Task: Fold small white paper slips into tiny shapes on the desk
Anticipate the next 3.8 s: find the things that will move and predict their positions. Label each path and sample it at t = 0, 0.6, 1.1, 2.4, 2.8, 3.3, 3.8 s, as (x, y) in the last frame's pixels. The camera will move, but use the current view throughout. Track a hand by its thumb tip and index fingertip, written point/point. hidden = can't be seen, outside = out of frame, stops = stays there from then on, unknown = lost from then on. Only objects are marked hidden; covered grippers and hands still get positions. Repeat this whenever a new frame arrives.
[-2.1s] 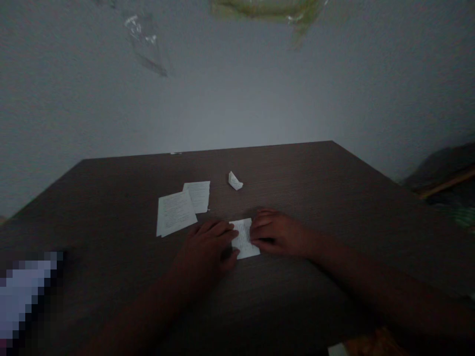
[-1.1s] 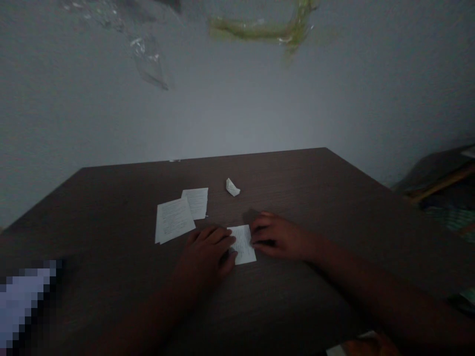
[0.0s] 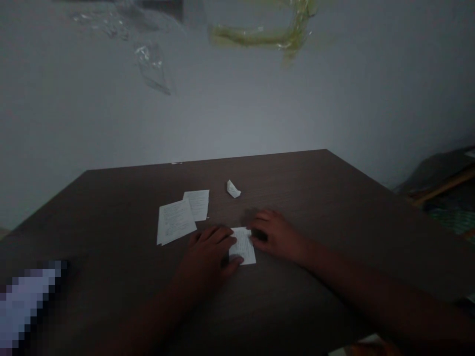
left hand: (233, 258)/(237, 243) (230, 263)/(240, 244) (231, 265)/(241, 260) (228, 254)/(234, 258) (223, 251)/(230, 251) (219, 256)/(229, 255) (224, 252)/(232, 252)
right hand: (250, 237)/(246, 231) (252, 243)/(245, 236) (248, 260)/(247, 253) (240, 252)/(247, 257) (241, 251)/(246, 255) (239, 251)/(243, 256) (241, 249)/(245, 252)

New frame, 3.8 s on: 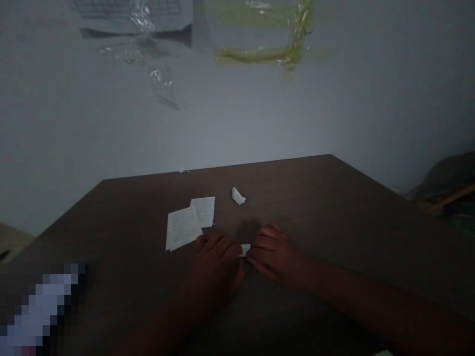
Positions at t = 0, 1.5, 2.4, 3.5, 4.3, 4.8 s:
left hand: (231, 258)/(239, 258) (228, 254)/(236, 262) (247, 285)/(253, 260) (245, 307)/(258, 276) (243, 310)/(258, 281) (242, 301)/(259, 277)
right hand: (247, 256)/(251, 258) (256, 248)/(251, 243) (259, 249)/(254, 251) (258, 245)/(259, 239) (264, 235)/(261, 233) (263, 239)/(260, 239)

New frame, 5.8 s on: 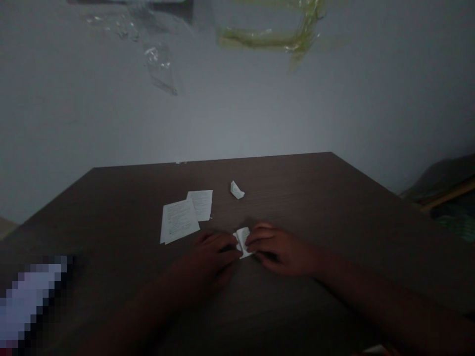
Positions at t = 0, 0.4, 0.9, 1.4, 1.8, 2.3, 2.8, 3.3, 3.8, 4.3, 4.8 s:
left hand: (225, 267)/(244, 260) (222, 264)/(242, 259) (222, 267)/(242, 258) (215, 265)/(238, 248) (215, 265)/(238, 247) (218, 252)/(234, 242) (217, 259)/(236, 249) (219, 261)/(235, 252) (216, 264)/(237, 252) (214, 263)/(238, 253) (217, 261)/(237, 251)
right hand: (257, 255)/(245, 261) (256, 257)/(246, 261) (258, 259)/(246, 263) (257, 260)/(247, 264) (257, 258)/(242, 262) (256, 259)/(245, 264) (256, 259)/(242, 260) (255, 258)/(240, 258) (253, 262)/(239, 256) (251, 270)/(239, 258) (252, 269)/(240, 259)

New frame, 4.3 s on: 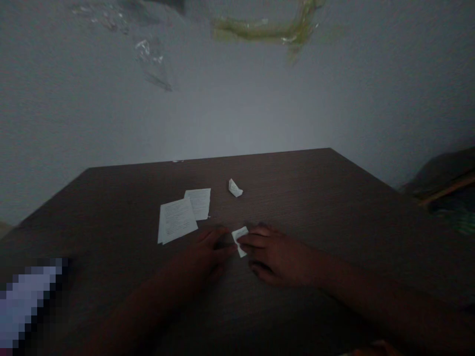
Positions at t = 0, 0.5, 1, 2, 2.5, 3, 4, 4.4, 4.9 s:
small white paper slip: (240, 241) (241, 241) (240, 243) (240, 244) (241, 243) (242, 242) (244, 248) stops
left hand: (213, 262)/(237, 251) (216, 260)/(236, 249) (218, 254)/(234, 241) (225, 255)/(239, 245) (232, 253)/(238, 246) (232, 252)/(238, 245) (229, 257)/(243, 257) stops
right hand: (250, 269)/(238, 257) (252, 267)/(239, 258) (251, 268)/(237, 256) (250, 269)/(237, 260) (251, 260)/(241, 262) (245, 239)/(239, 238) (250, 246)/(249, 242) (253, 236)/(251, 236) (252, 252)/(253, 246)

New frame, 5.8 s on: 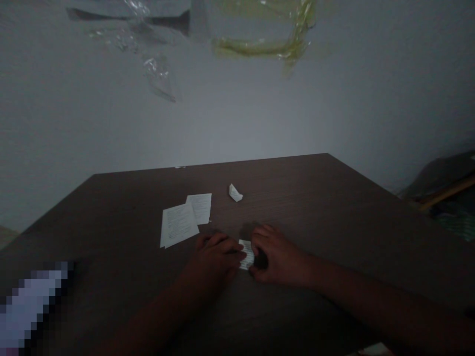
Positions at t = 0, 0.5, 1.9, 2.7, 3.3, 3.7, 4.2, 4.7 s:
left hand: (230, 262)/(245, 259) (229, 259)/(244, 258) (231, 260)/(243, 260) (231, 261)/(240, 264) (231, 260)/(235, 261) (227, 259)/(248, 259) (235, 265)/(243, 258) (235, 262)/(241, 255)
right hand: (253, 269)/(255, 258) (256, 242)/(260, 238) (247, 270)/(248, 258) (247, 264)/(248, 258) (255, 261)/(236, 258) (255, 258)/(250, 259) (249, 257)/(250, 261) (247, 254)/(247, 258)

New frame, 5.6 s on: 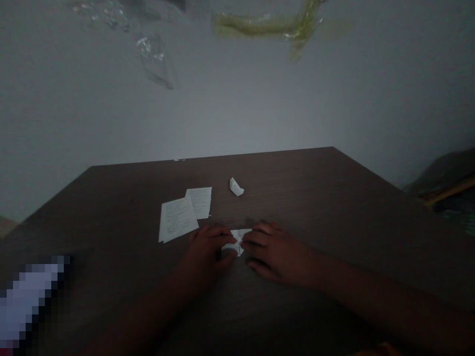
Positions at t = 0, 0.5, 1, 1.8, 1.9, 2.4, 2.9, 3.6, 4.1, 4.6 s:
left hand: (227, 252)/(236, 244) (228, 252)/(236, 243) (232, 252)/(236, 247) (231, 252)/(240, 239) (232, 253)/(240, 239) (232, 252)/(240, 240) (232, 253)/(240, 241) (232, 254)/(245, 240) stops
right hand: (249, 264)/(240, 253) (247, 267)/(241, 251) (248, 269)/(241, 252) (248, 269)/(239, 253) (248, 270)/(240, 254) (250, 269)/(240, 254) (258, 246)/(253, 240) (248, 244)/(249, 234) (250, 242)/(253, 233) (256, 235)/(252, 235)

